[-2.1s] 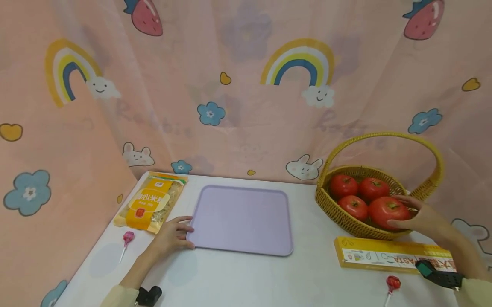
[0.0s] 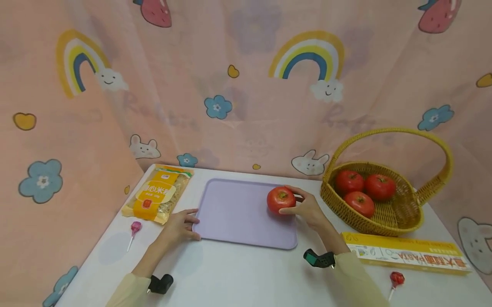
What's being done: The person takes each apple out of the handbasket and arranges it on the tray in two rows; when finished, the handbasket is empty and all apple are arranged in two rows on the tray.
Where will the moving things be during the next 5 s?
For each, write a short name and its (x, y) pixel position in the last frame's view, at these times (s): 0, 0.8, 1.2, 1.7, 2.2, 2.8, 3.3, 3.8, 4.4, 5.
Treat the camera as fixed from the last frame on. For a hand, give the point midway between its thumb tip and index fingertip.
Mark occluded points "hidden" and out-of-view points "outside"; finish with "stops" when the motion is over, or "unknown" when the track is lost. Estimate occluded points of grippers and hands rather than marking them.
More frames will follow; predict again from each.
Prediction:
red apple: (281, 201) (247, 190) (236, 188) (233, 188) stops
right hand: (289, 196) (255, 185) (244, 184) (241, 184) (241, 183) (246, 184) (264, 181) (293, 174) (349, 181) (365, 200)

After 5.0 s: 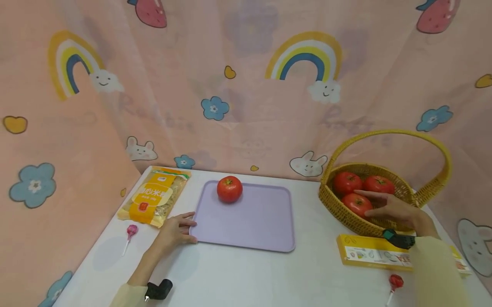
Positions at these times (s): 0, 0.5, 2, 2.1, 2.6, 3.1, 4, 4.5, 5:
red apple: (357, 206) (357, 205) (371, 200) (372, 200) (360, 198) (328, 204) (288, 203) (275, 198) (267, 193)
right hand: (364, 201) (366, 202) (379, 193) (380, 192) (373, 194) (341, 201) (298, 200) (285, 193) (278, 188)

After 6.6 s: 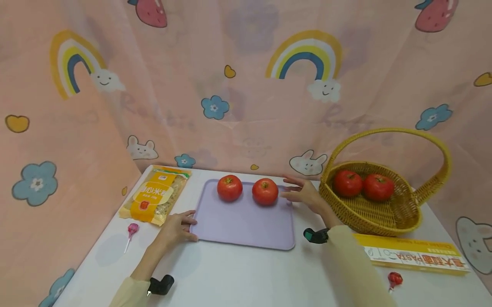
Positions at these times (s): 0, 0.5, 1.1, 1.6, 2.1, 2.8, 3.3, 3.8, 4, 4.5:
red apple: (378, 188) (378, 188) (378, 188) (377, 186) (376, 187) (373, 198) (373, 199) (377, 198) (376, 198) (367, 195)
right hand: (289, 184) (321, 182) (384, 180) (389, 183) (387, 183) (384, 195) (382, 193) (388, 191) (386, 191) (379, 190)

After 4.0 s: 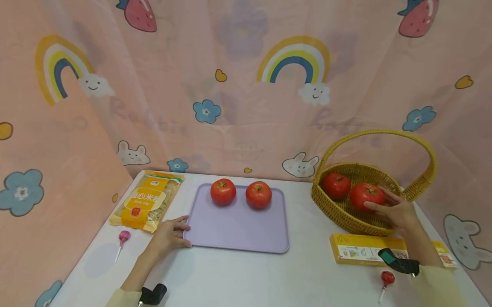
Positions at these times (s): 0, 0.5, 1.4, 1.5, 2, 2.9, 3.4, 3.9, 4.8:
red apple: (367, 198) (358, 195) (316, 206) (311, 209) (288, 220) (255, 226) (238, 227) (225, 225) (220, 224)
right hand: (377, 191) (369, 191) (329, 202) (323, 206) (300, 215) (265, 222) (248, 222) (235, 219) (229, 218)

